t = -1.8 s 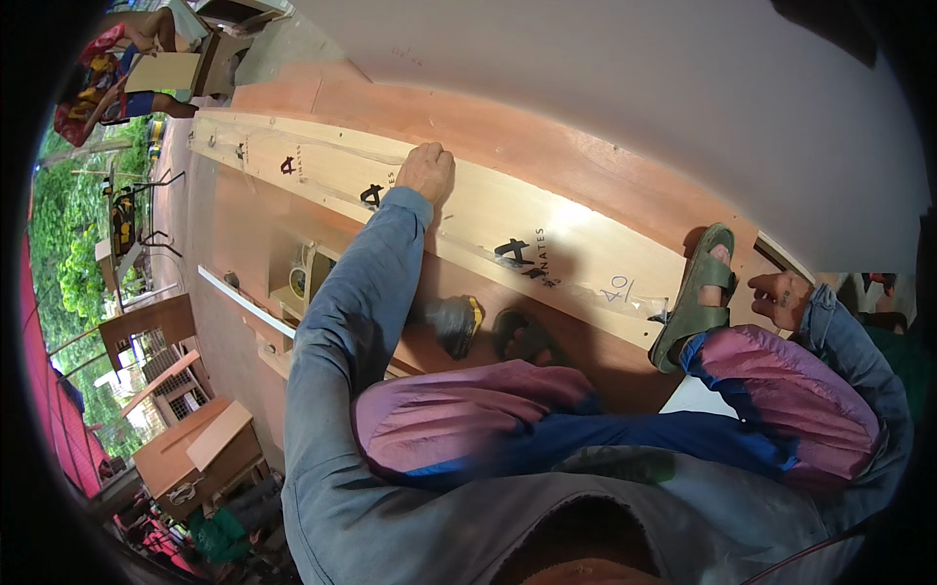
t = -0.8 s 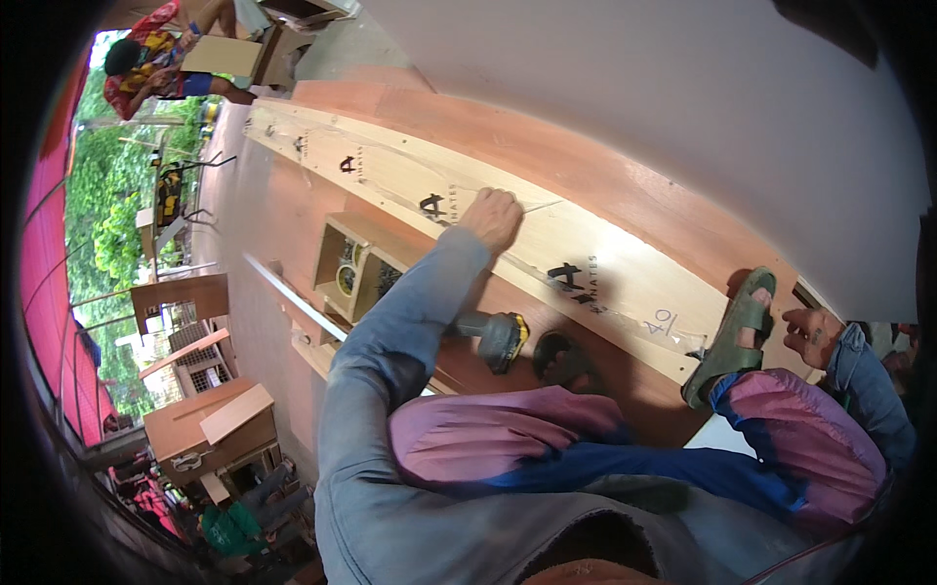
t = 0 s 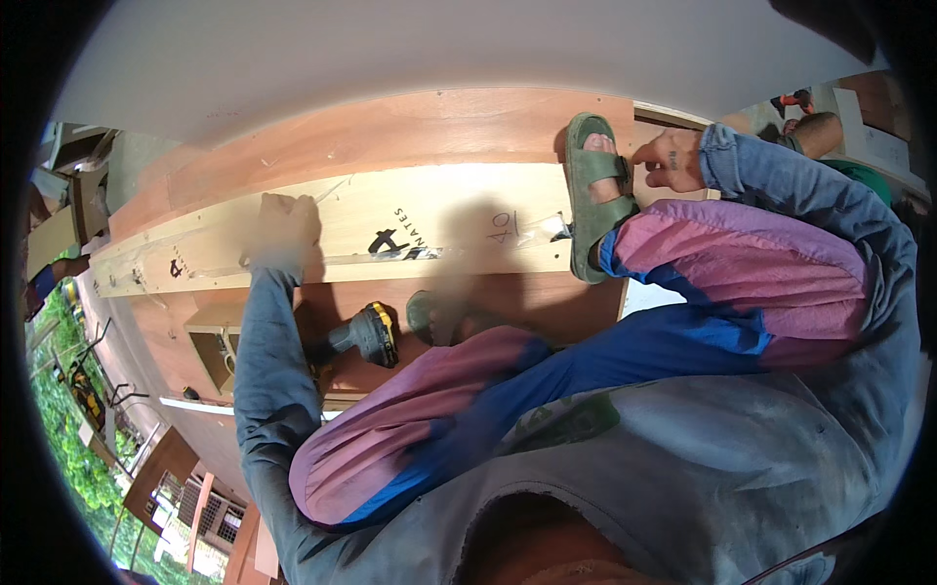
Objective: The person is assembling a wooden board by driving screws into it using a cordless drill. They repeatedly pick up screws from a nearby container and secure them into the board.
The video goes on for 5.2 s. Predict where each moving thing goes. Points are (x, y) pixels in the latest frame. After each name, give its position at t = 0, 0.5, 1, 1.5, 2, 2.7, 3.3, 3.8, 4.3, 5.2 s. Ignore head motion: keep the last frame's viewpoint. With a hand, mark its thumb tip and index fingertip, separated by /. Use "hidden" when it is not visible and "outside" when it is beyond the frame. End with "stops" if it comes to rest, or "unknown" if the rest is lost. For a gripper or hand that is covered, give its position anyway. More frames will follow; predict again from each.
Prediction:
long pale laminated wooden board: (344, 222) (344, 222) (344, 222) (344, 222) (344, 222) (359, 222) (300, 221) (308, 221) (305, 240) (315, 235)
left hand: (318, 201)/(295, 201) (303, 213)/(296, 217) (303, 204)/(297, 205) (296, 224)/(290, 196) (295, 226)/(302, 214) (346, 183)/(343, 175) (364, 174)/(357, 155) (367, 183)/(368, 167) (375, 211)/(372, 197) (388, 217)/(389, 208)
right hand: (659, 187)/(638, 161) (499, 172)/(496, 157) (487, 173)/(458, 160) (474, 143)/(452, 131) (587, 170)/(579, 163) (576, 181)/(578, 176) (550, 179)/(551, 158) (553, 186)/(553, 175) (554, 223)/(547, 210) (527, 206)/(527, 196)

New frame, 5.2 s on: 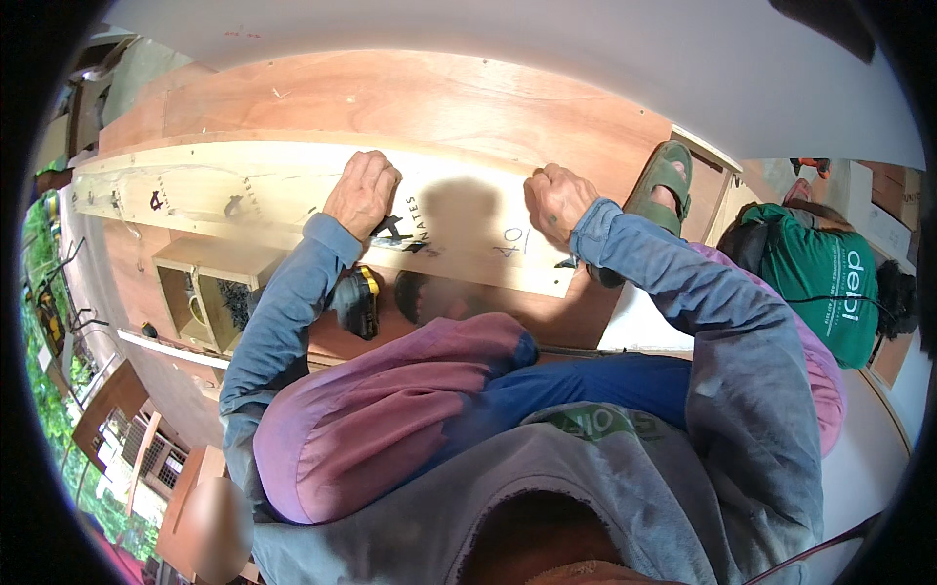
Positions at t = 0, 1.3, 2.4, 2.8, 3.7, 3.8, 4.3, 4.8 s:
long pale laminated wooden board: (307, 190) (315, 196) (323, 205) (318, 192) (333, 156) (325, 159) (313, 149) (312, 144)
left hand: (391, 184)/(394, 174) (411, 205)/(418, 193) (432, 260)/(433, 218) (426, 254)/(423, 222) (366, 220)/(354, 213) (363, 221)/(357, 220) (400, 218)/(392, 214) (405, 211)/(397, 216)
right hand: (539, 200)/(541, 190) (508, 230)/(510, 220) (591, 187)/(596, 178) (594, 163)/(597, 164) (674, 221)/(662, 202) (673, 226)/(662, 203) (667, 226)/(651, 204) (662, 208)/(653, 189)

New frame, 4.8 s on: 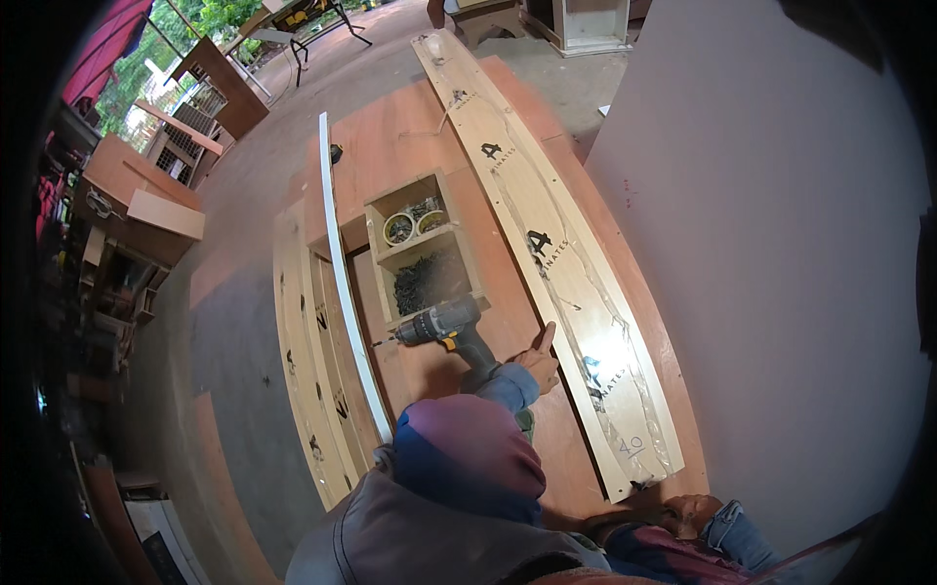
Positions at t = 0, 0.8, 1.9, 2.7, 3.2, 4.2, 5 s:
long pale laminated wooden board: (574, 290) (594, 314) (589, 310) (578, 311) stops
grey and yellow cordless drill: (454, 329) (454, 329) (454, 329) (454, 329) (454, 329) (687, 414) (695, 451)
left hand: (555, 381)/(546, 376) (546, 374)/(535, 369) (544, 372)/(534, 368) (552, 361)/(542, 354) (403, 304)/(403, 293) (438, 268)/(434, 261) (552, 384)/(560, 384)
right hand: (663, 522)/(666, 511) (660, 533)/(664, 515) (657, 539)/(661, 522) (658, 542)/(661, 526) (606, 458)/(582, 434) (691, 422)/(678, 407) (693, 486)/(694, 459)

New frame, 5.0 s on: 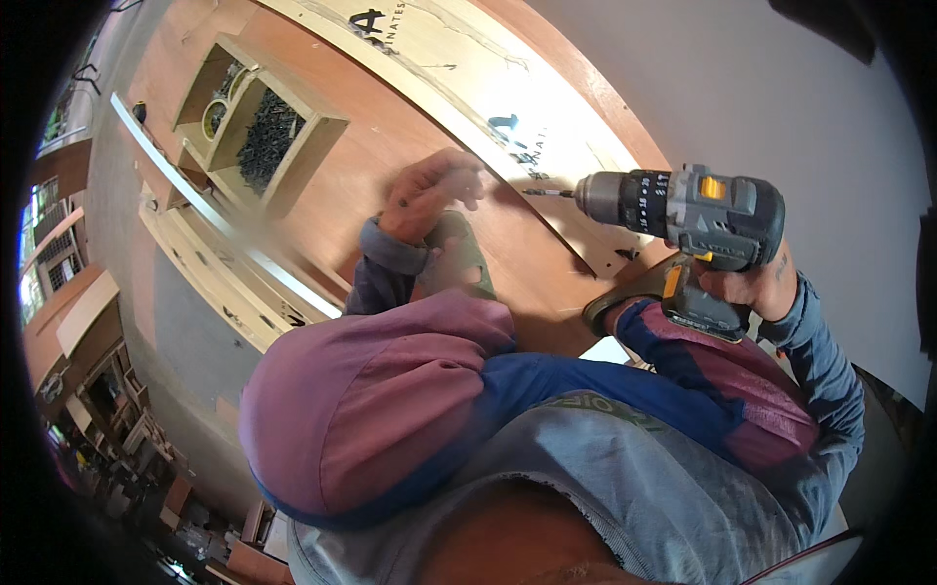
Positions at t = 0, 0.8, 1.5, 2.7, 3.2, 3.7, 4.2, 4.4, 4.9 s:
grey and yellow cordless drill: (703, 227) (702, 236) (530, 108) (411, 51) (415, 42) (409, 39) (419, 28) (428, 33) (405, 41)
black screw: hidden (525, 198) hidden hidden hidden hidden hidden (431, 94) hidden
left hand: (462, 175)/(473, 171) (501, 208)/(519, 203) (480, 159)/(486, 144) (424, 103)/(428, 93) (429, 102)/(431, 86) (432, 101)/(436, 85) (424, 94)/(426, 82) (386, 110)/(388, 102) (336, 0)/outside
right hand: (707, 269)/(698, 229) (699, 277)/(693, 227) (575, 159)/(566, 120) (430, 78)/(428, 56) (437, 65)/(436, 48) (439, 64)/(440, 47) (455, 57)/(450, 50) (466, 60)/(461, 58) (447, 77)/(446, 68)

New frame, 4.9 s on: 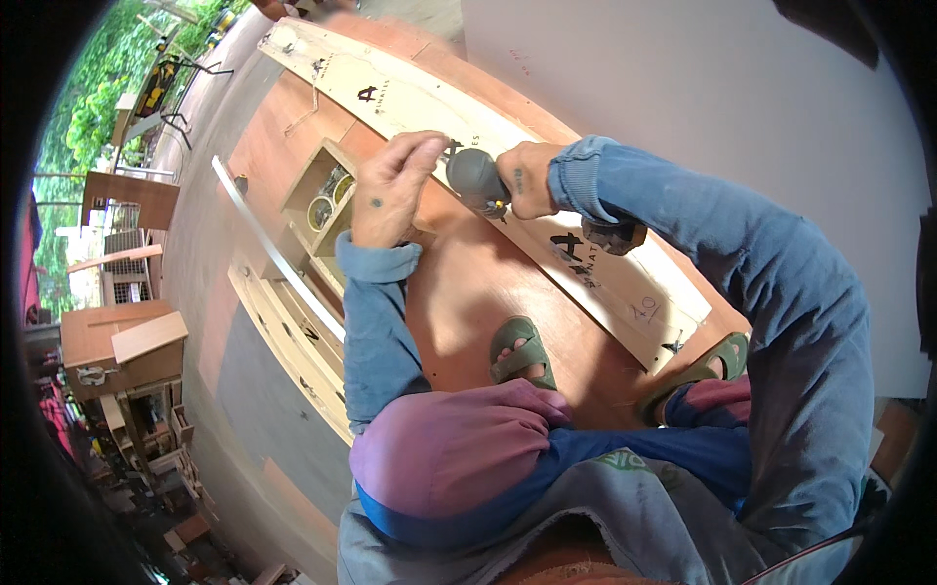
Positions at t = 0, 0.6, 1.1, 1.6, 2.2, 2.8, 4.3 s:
grey and yellow cordless drill: (483, 180) (493, 185) (475, 176) (502, 198) (537, 179) (505, 206) (527, 196)
black screw: hidden hidden hidden (509, 222) (500, 224) (493, 225) (483, 225)
left hand: (434, 145)/(440, 139) (462, 128)/(471, 136) (454, 79)/(444, 70) (535, 95)/(511, 78) (512, 149)/(509, 150) (527, 173)/(504, 169) (444, 152)/(456, 163)
right hand: (514, 207)/(513, 199) (484, 206)/(480, 192) (507, 207)/(501, 194) (516, 206)/(522, 202) (554, 212)/(551, 201) (573, 232)/(567, 219) (545, 209)/(543, 199)

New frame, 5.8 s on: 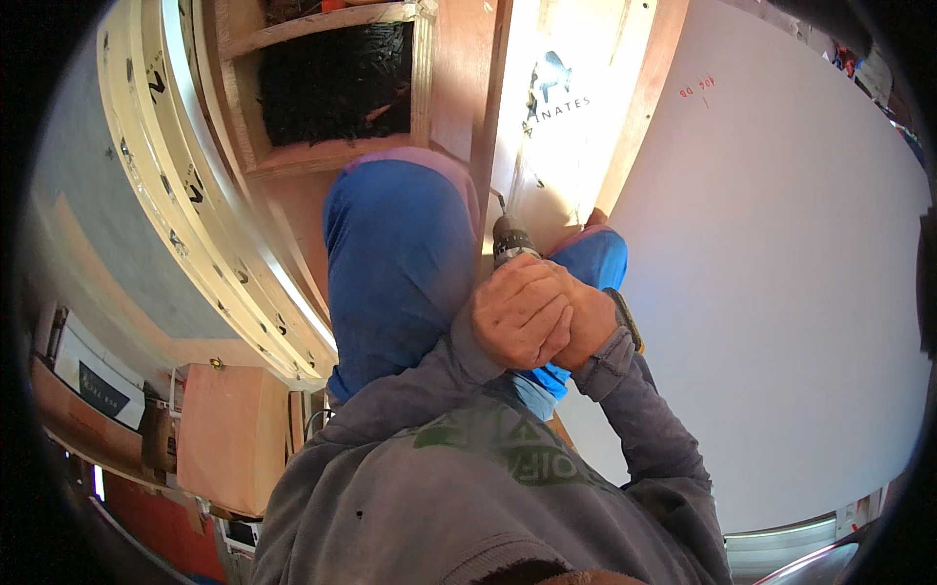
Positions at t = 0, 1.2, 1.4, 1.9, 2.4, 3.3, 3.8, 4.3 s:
grey and yellow cordless drill: (515, 252) (599, 461) (618, 477) (615, 477) (604, 466) (552, 394) (580, 345) (573, 325)
black screw: (496, 195) (603, 383) (656, 389) (707, 443) (645, 395) (540, 317) (613, 289) (593, 264)
left hand: (565, 307)/(563, 297) (501, 176)/(487, 172) (507, 162)/(487, 170) (564, 71)/(564, 50) (351, 34)/(363, 20) (412, 61)/(422, 51) (552, 189)/(548, 171) (584, 169)/(578, 161)
right hand: (530, 314)/(541, 266) (565, 472)/(589, 437) (582, 487)/(617, 448) (587, 483)/(631, 445) (593, 501)/(626, 499) (540, 407)/(553, 397) (556, 348)/(569, 342) (552, 337)/(563, 330)

